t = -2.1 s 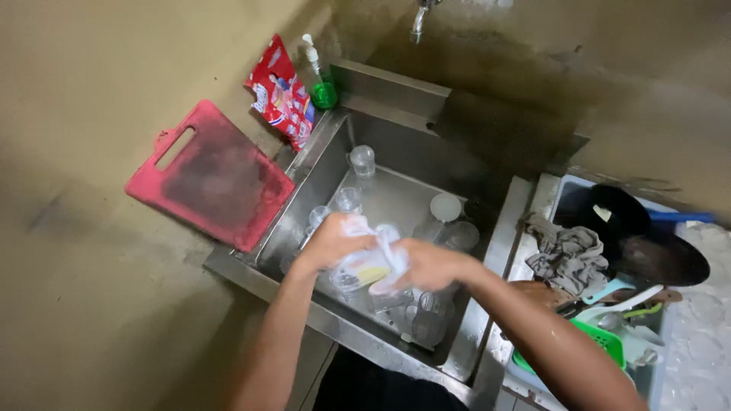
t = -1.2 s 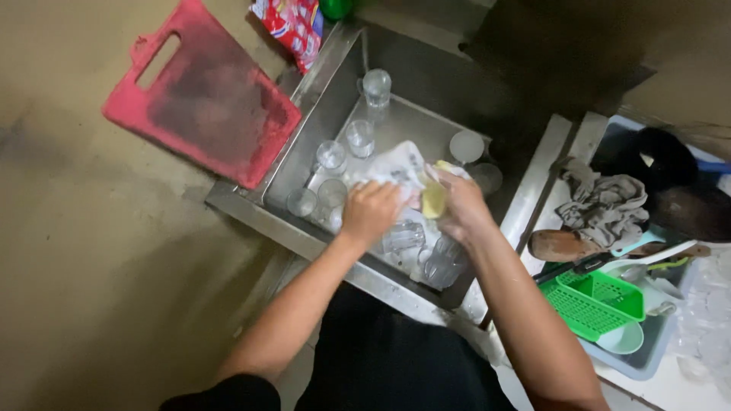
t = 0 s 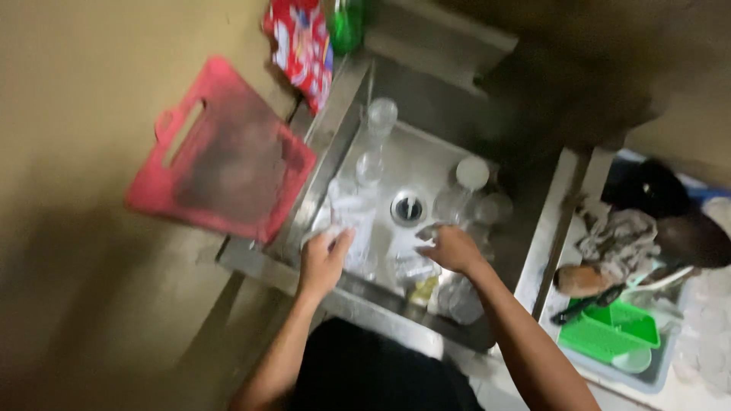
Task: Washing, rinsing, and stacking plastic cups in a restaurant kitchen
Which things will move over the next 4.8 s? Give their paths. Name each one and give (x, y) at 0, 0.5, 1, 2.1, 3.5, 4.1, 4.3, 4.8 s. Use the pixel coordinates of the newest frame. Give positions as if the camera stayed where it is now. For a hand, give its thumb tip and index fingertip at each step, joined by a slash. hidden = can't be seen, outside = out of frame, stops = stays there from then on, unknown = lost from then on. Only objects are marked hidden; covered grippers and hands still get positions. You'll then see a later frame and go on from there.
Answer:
clear ribbed mug with handle: (352, 226) (346, 225) (354, 219) (444, 81) (451, 77) (459, 80) (455, 72) (456, 74)
left hand: (350, 232)/(347, 243) (345, 230)/(335, 250) (350, 222)/(347, 239) (437, 83)/(449, 79) (457, 69)/(460, 73) (443, 62)/(438, 68) (444, 60)/(439, 75) (445, 54)/(442, 67)
right hand: (417, 252)/(422, 240) outside outside (436, 90)/(450, 57) (461, 88)/(468, 60) (450, 108)/(442, 87) (443, 117)/(437, 78) (440, 103)/(435, 81)

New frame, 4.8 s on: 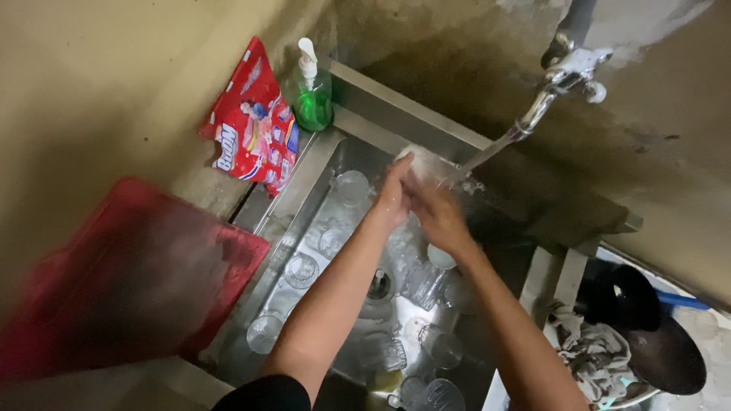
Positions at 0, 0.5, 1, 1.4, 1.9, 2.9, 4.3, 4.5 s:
left hand: (418, 153)/(416, 157) (421, 158)/(404, 168) (419, 154)/(409, 161) (397, 154)/(411, 158) (410, 148)/(417, 161) (421, 149)/(409, 164) (417, 142)/(398, 157) (410, 152)/(403, 158)
right hand: (410, 205)/(405, 182) (408, 216)/(412, 195) (432, 218)/(432, 222) (420, 190)/(401, 187) (410, 208)/(399, 182) (429, 204)/(411, 180) (418, 213)/(409, 195) (427, 222)/(421, 203)

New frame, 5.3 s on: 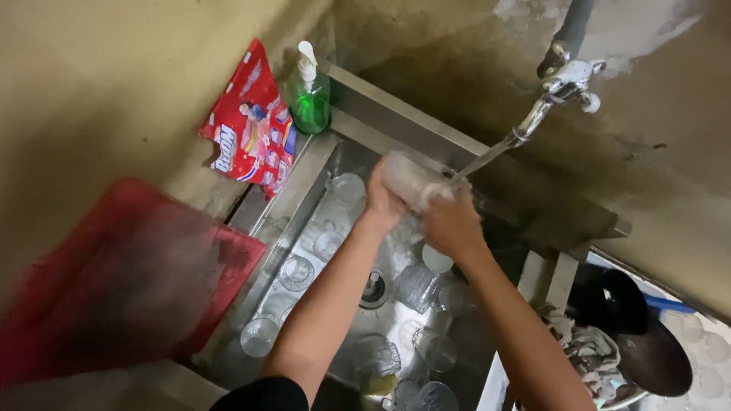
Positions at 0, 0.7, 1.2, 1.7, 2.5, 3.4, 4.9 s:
clear ribbed mug with handle: (415, 182) (423, 176) (425, 180) (427, 173) (429, 186) (426, 175) (431, 180)
left hand: (385, 151)/(404, 158) (426, 132)/(407, 145) (440, 153)/(411, 165) (419, 164)/(411, 154) (438, 205)/(423, 170) (402, 169)/(420, 164) (400, 152)/(420, 160)
right hand: (426, 212)/(434, 219) (417, 223)/(409, 197) (411, 215)/(416, 209) (472, 182)/(447, 184) (456, 173)/(456, 160) (442, 178)/(443, 165) (470, 189)/(466, 173)

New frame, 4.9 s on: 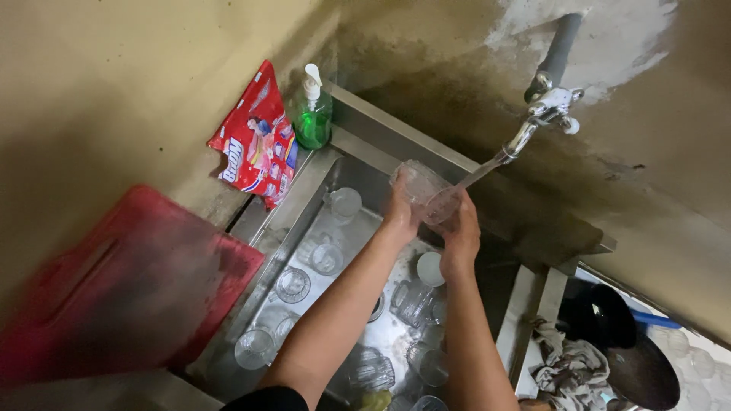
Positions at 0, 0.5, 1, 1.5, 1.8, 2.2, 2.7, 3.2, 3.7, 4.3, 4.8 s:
left hand: (399, 168)/(417, 175) (398, 168)/(413, 174) (397, 171)/(413, 174) (395, 168)/(409, 176) (405, 153)/(413, 176) (411, 165)/(417, 178) (410, 169)/(411, 174) (409, 177)/(414, 179) (410, 176)/(395, 188) (412, 165)/(404, 167) (442, 191)/(427, 165)
right hand: (466, 204)/(462, 188) (463, 204)/(460, 190) (462, 204)/(458, 191) (458, 205)/(456, 191) (420, 231)/(418, 206) (411, 233)/(410, 201) (420, 228)/(413, 207) (415, 228)/(405, 208) (418, 223)/(411, 204) (411, 218)/(409, 192) (450, 199)/(455, 196)

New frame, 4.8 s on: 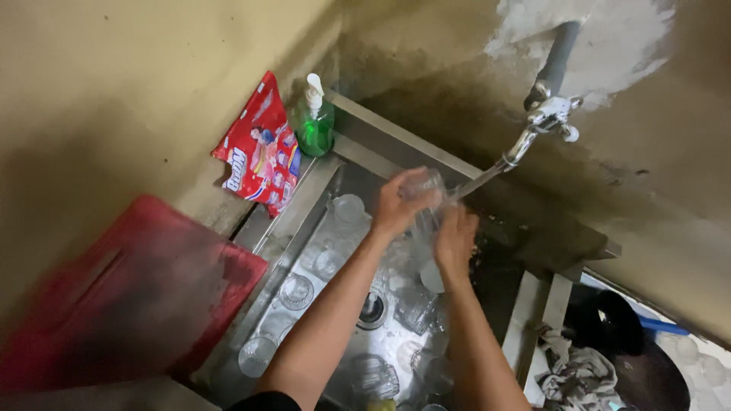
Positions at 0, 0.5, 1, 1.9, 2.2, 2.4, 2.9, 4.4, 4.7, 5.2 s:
clear ribbed mug with handle: (426, 200) (426, 208) (443, 205) (454, 228) (434, 200) (433, 208) (441, 213) (427, 193) (421, 196) (408, 221)
left hand: (444, 195)/(429, 169) (436, 185)/(425, 182) (432, 186)/(437, 210) (461, 224)/(441, 224) (407, 171)/(413, 183) (418, 186)/(419, 205) (448, 245)/(447, 245) (388, 194)/(395, 205) (385, 199)/(392, 210) (383, 228)/(386, 234)
right hand: (452, 203)/(458, 200) (449, 185)/(444, 175) (445, 182)/(456, 160) (445, 197)/(444, 204) (428, 206)/(456, 191) (510, 184)/(549, 167) (540, 118)/(536, 98) (535, 119)/(532, 99) stops

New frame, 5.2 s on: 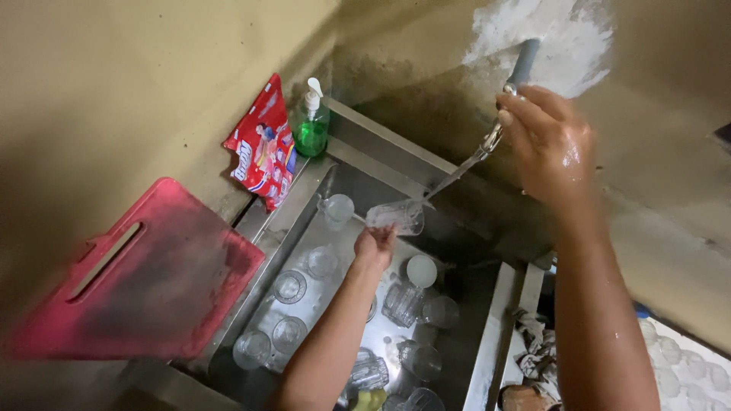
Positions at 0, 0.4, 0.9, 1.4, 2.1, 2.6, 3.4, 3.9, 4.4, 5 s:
clear ribbed mug with handle: (395, 218) (387, 232) (394, 203) (401, 205) (397, 214) (387, 210) (386, 248) (396, 272) (374, 384) (372, 369)
left hand: (372, 225)/(375, 231) (366, 240)/(361, 250) (370, 202)/(369, 218) (370, 202)/(377, 210) (367, 220)/(372, 229) (356, 212)/(364, 227) (358, 233)/(368, 257) (396, 276)/(368, 293) (342, 381)/(327, 386) (318, 361)/(322, 321)
right hand: (506, 112)/(500, 99) (507, 112)/(503, 99) (506, 110)/(501, 97) (508, 111)/(502, 99) (511, 114)/(503, 102) (522, 99)/(526, 124) (376, 271)/(371, 257) (407, 250)/(385, 255) (347, 403)/(394, 335) (378, 395)/(432, 357)

